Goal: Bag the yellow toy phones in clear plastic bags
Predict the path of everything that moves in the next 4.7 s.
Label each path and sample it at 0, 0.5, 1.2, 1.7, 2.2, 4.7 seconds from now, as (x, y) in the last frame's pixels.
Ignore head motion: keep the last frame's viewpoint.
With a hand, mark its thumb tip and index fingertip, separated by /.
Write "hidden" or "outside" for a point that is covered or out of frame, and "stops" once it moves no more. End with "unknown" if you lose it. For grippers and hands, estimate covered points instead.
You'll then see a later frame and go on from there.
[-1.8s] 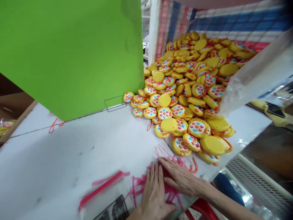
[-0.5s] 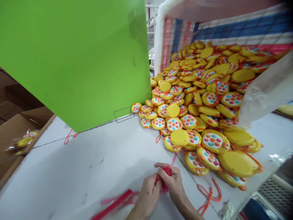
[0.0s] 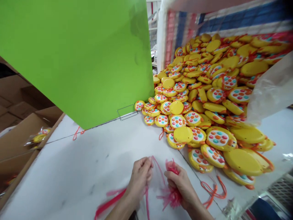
bunch of pink plastic strips: (173, 185) (178, 195) (161, 201) (166, 199) (170, 191) hidden
left hand: (152, 158)/(151, 169) (150, 172)/(149, 178) (144, 187)/(148, 191) outside/(175, 176) (158, 184)/(163, 187) unknown
right hand: (163, 171)/(168, 170) (163, 177)/(165, 186) (158, 198)/(160, 204) (160, 206)/(170, 213) (163, 185)/(164, 190) (171, 190)/(168, 176)

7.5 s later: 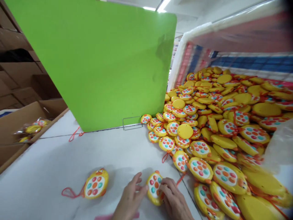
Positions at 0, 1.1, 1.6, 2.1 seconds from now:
yellow toy phone: (155, 187) (129, 187) (119, 175) (119, 175)
yellow toy phone: (167, 144) (167, 144) (154, 157) (150, 169)
left hand: (146, 185)/(143, 175) (126, 182)/(123, 175) (140, 172)/(138, 168) (151, 171)/(149, 170)
right hand: (166, 192)/(156, 191) (157, 177)/(156, 169) (159, 163)/(155, 161) (156, 182)/(151, 177)

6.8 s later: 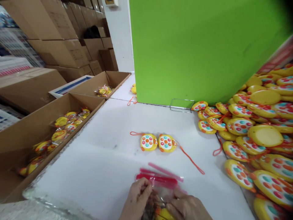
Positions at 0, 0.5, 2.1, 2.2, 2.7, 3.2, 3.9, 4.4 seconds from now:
yellow toy phone: (167, 144) (167, 144) (165, 143) (163, 142) (177, 175) (177, 196) (165, 195) (161, 211)
yellow toy phone: (164, 214) (162, 208) (105, 86) (105, 86) hidden hidden hidden hidden
clear plastic bag: (160, 202) (160, 202) (105, 86) (105, 86) hidden hidden hidden hidden
clear plastic bag: hidden hidden (162, 191) (162, 191) (164, 197) (161, 206) stops
left hand: (154, 184)/(152, 194) (155, 191)/(160, 198) (143, 172)/(143, 166) (159, 194)/(159, 186) (152, 196)/(158, 188) (163, 201)/(165, 199) (151, 184)/(152, 193) (157, 190)/(162, 195)
right hand: (169, 202)/(171, 213) (163, 182)/(160, 190) (172, 153)/(163, 138) (169, 150)/(160, 137) (180, 174)/(176, 166) (184, 192)/(177, 176) (175, 199)/(166, 185) (162, 188)/(157, 191)

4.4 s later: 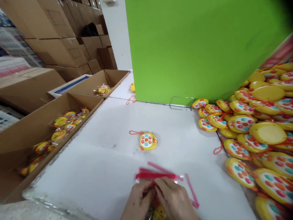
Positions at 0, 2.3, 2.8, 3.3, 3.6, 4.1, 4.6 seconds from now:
yellow toy phone: (148, 141) (144, 141) (167, 180) (160, 181) (162, 190) (159, 207) (164, 210)
clear plastic bag: hidden (159, 185) (160, 200) (162, 202) (155, 205) (156, 199) (162, 200)
right hand: (161, 188)/(156, 191) (151, 148)/(143, 137) (169, 186)/(168, 169) (169, 187)/(168, 168) (170, 196)/(163, 176) (162, 195)/(162, 199) (173, 176)/(172, 180)

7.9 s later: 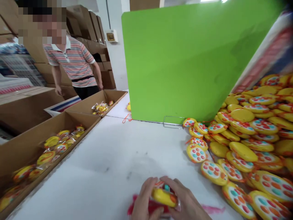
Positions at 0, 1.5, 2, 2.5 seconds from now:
yellow toy phone: (164, 195) hidden hidden outside
clear plastic bag: (157, 213) outside outside outside

